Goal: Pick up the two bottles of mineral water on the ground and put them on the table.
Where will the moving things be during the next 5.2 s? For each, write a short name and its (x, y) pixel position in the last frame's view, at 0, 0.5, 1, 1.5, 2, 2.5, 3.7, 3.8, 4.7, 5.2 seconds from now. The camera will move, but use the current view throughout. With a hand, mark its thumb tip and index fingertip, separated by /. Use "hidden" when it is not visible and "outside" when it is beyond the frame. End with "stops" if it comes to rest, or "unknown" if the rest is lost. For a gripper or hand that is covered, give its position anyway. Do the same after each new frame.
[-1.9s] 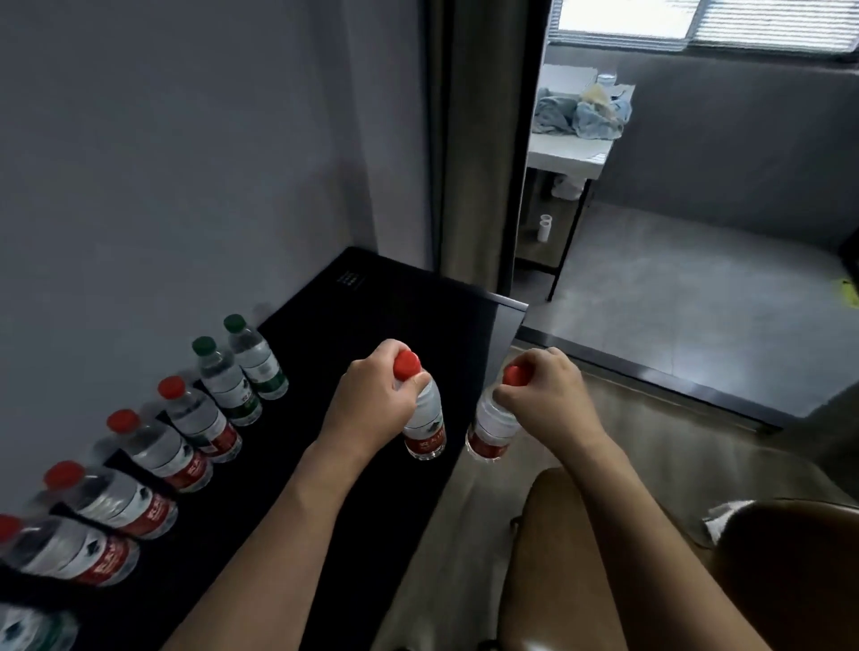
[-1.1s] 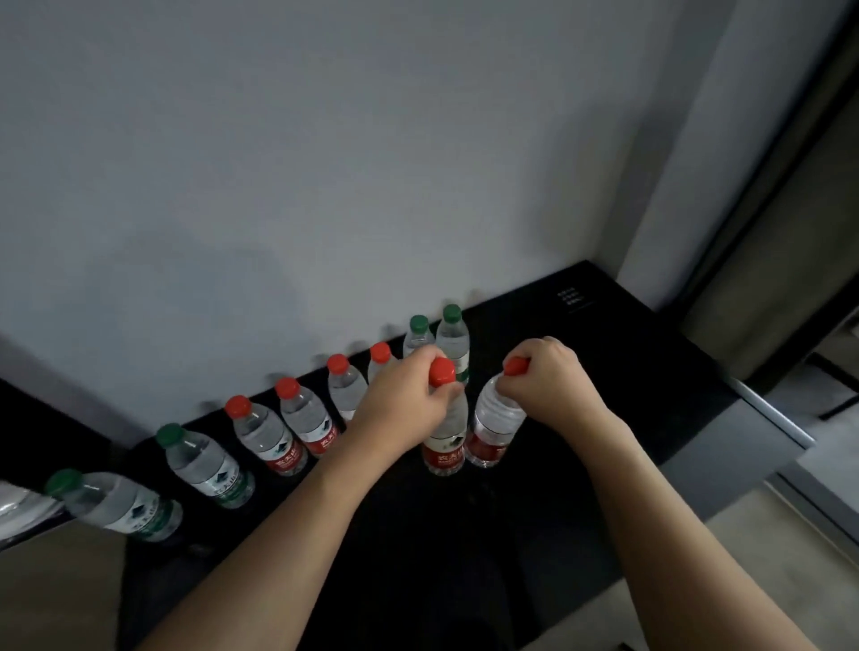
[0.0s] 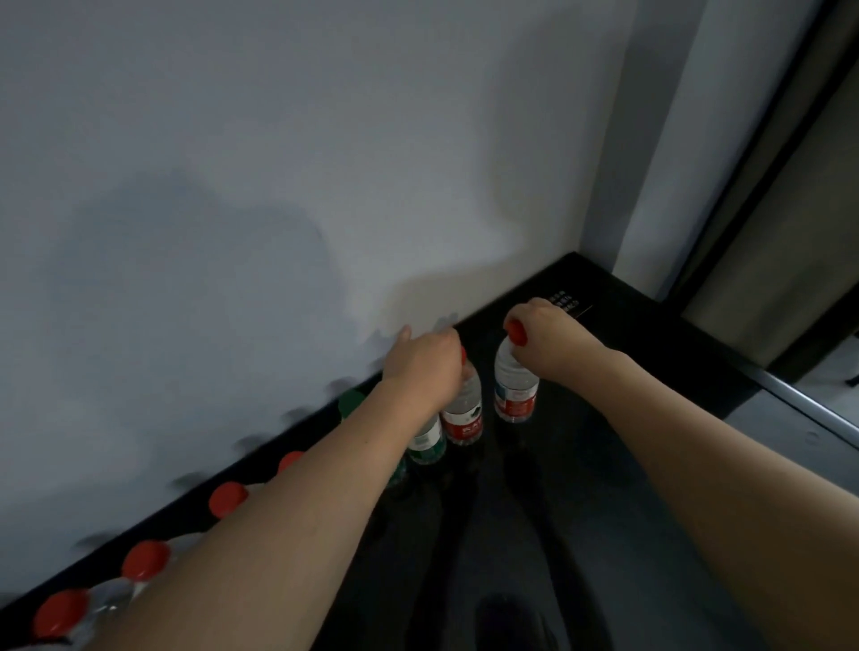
left hand: (467, 362)/(450, 356) (418, 373)/(396, 336) (65, 644)/(33, 578) outside unknown
right hand: (511, 344)/(504, 323) (500, 385)/(504, 318) (228, 613)/(221, 494) outside unknown

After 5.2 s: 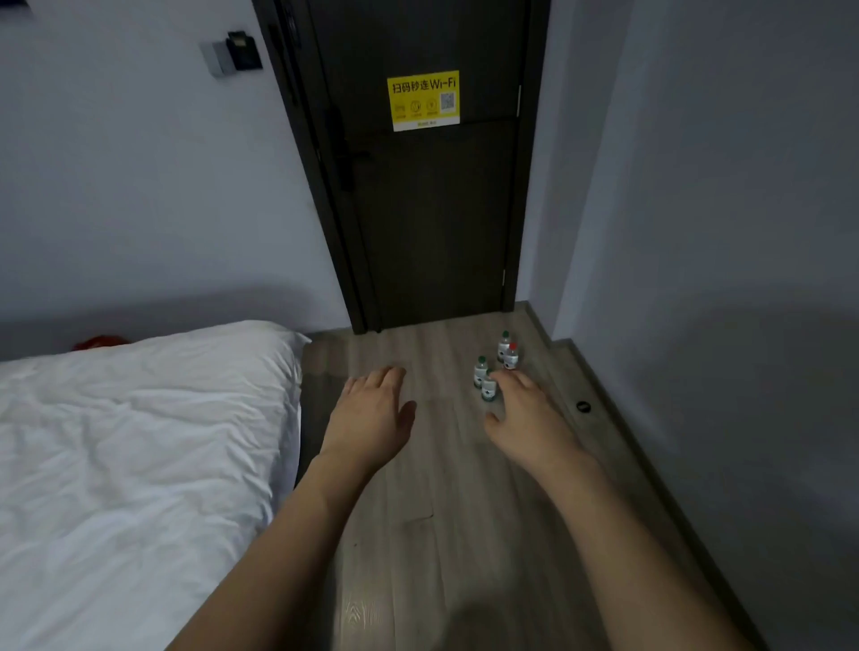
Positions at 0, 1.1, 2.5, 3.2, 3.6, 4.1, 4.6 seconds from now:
green-capped water bottle: (481, 373) (481, 373) (481, 373) (482, 373) (482, 373) (482, 329) (507, 218)
green-capped water bottle: (489, 389) (489, 389) (489, 389) (488, 386) (488, 385) (495, 346) (519, 242)
left hand: (414, 399)/(402, 363) (417, 242)/(417, 231) (484, 357)/(490, 352) (480, 362)/(482, 360) (482, 363)/(483, 359) (484, 317)/(483, 315) (507, 194)/(504, 192)
right hand: (486, 412)/(491, 368) (450, 252)/(459, 242) (490, 366)/(499, 364) (488, 375)/(494, 372) (487, 375)/(492, 371) (496, 330)/(503, 328) (520, 215)/(529, 215)

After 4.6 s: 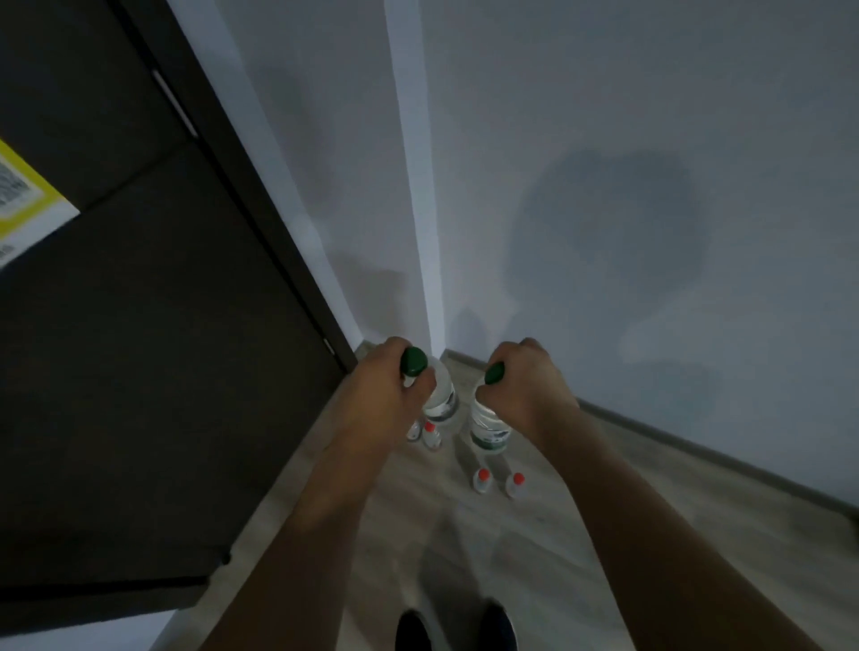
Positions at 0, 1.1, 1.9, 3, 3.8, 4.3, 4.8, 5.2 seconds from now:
green-capped water bottle: (434, 388) (736, 482) outside hidden hidden hidden hidden hidden
green-capped water bottle: (491, 412) (796, 562) outside hidden hidden hidden hidden hidden
left hand: (427, 367)/(412, 363) (755, 461)/(724, 441) outside unknown
right hand: (486, 386)/(491, 368) (856, 547)/outside outside unknown

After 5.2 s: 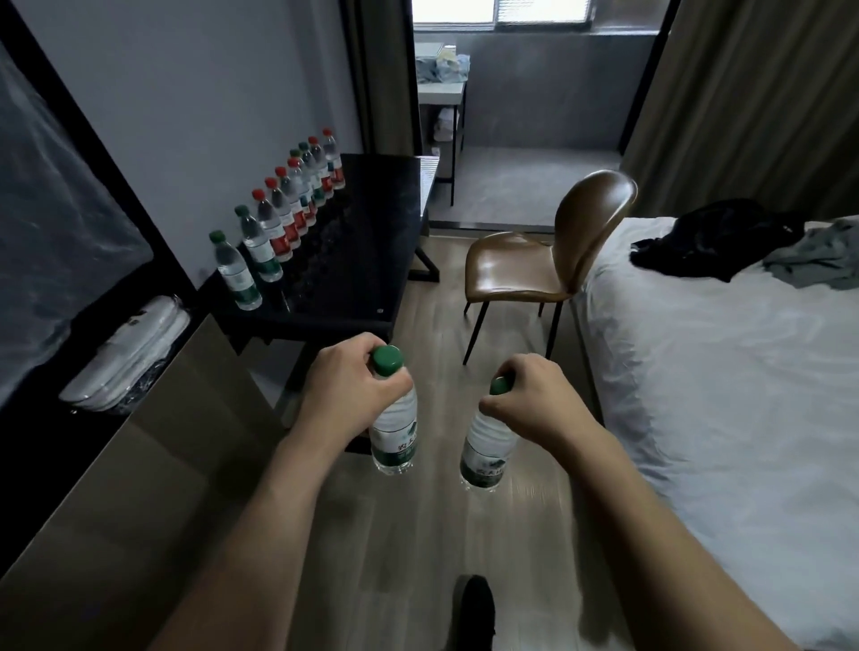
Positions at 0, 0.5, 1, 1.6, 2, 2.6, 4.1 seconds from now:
green-capped water bottle: (392, 415) (447, 257) (444, 195) (417, 156) (407, 123) (382, 125) (372, 119)
green-capped water bottle: (490, 438) (510, 282) (489, 222) (453, 175) (434, 135) (402, 129) (382, 106)
left hand: (404, 374)/(390, 368) (448, 236)/(438, 232) (444, 186)/(439, 182) (417, 151)/(412, 149) (404, 121)/(400, 120) (382, 124)/(378, 124) (370, 129)/(359, 126)
right hand: (482, 400)/(495, 385) (506, 255)/(512, 247) (484, 200)/(489, 196) (448, 158)/(451, 155) (430, 127)/(431, 121) (401, 121)/(400, 118) (378, 119)/(375, 109)

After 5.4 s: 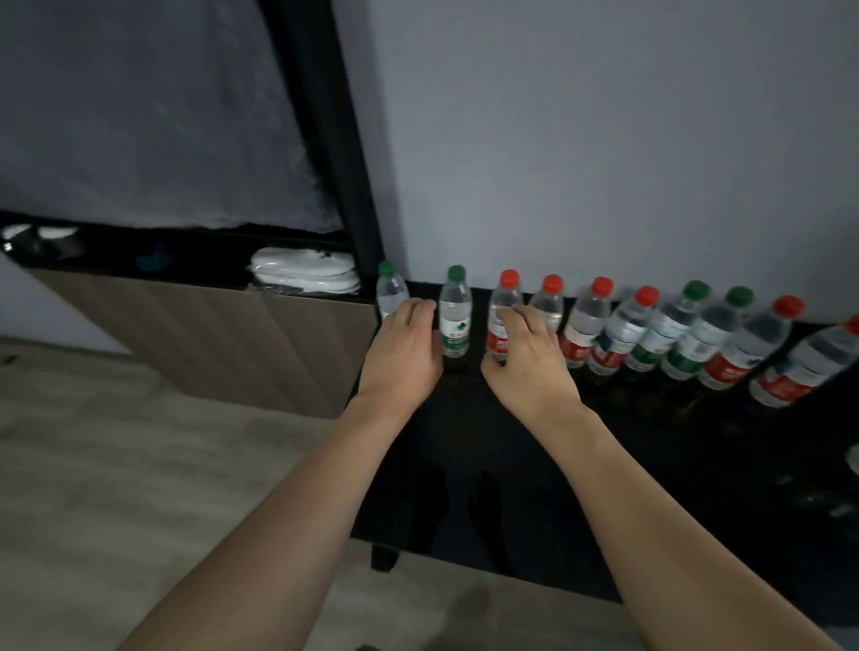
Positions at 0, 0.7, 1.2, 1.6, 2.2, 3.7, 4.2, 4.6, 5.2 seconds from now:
left hand: (431, 333)/(429, 305) (25, 432)/(13, 404) outside outside outside outside outside outside outside
right hand: (491, 358)/(499, 311) (113, 415)/(114, 361) outside outside outside outside outside outside outside

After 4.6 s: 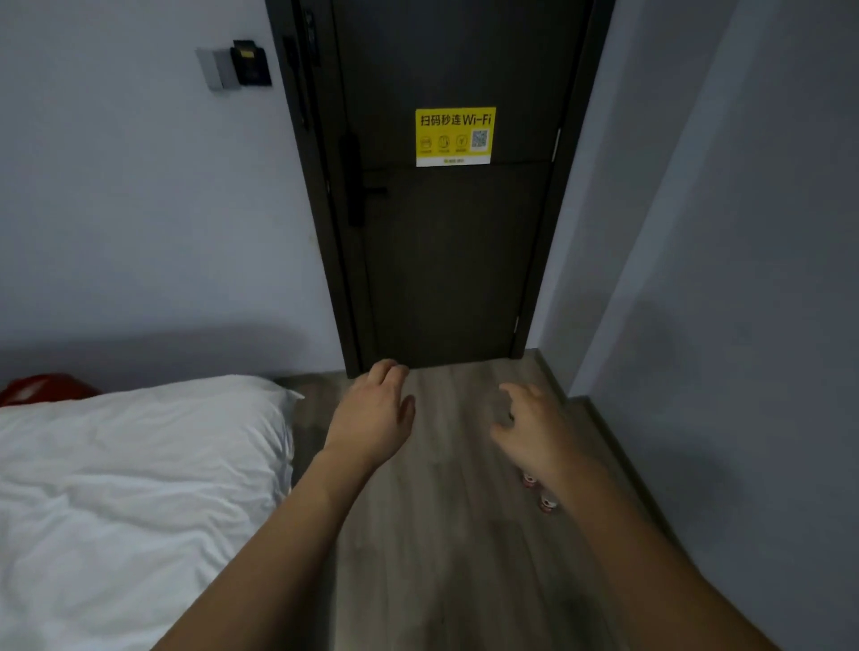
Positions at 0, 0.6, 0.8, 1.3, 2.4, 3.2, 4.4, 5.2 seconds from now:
green-capped water bottle: (519, 405) (519, 405) (519, 405) (519, 405) (519, 405) (525, 374) (590, 271) (599, 416)
red-capped water bottle: (528, 417) (528, 417) (528, 417) (528, 417) (528, 417) (533, 391) (587, 293) (529, 444)
left hand: (414, 395)/(406, 366) (460, 259)/(456, 248) (470, 246)/(467, 235) (472, 205)/(473, 198) (527, 348)/(532, 347) (531, 362)/(533, 359) (603, 248)/(611, 241) (611, 388)/(637, 392)
right hand: (490, 423)/(500, 380) (509, 280)/(517, 264) (515, 266)/(522, 252) (504, 226)/(513, 221) (537, 360)/(551, 363) (537, 380)/(543, 382) (599, 276)/(609, 277) (555, 415)/(563, 433)

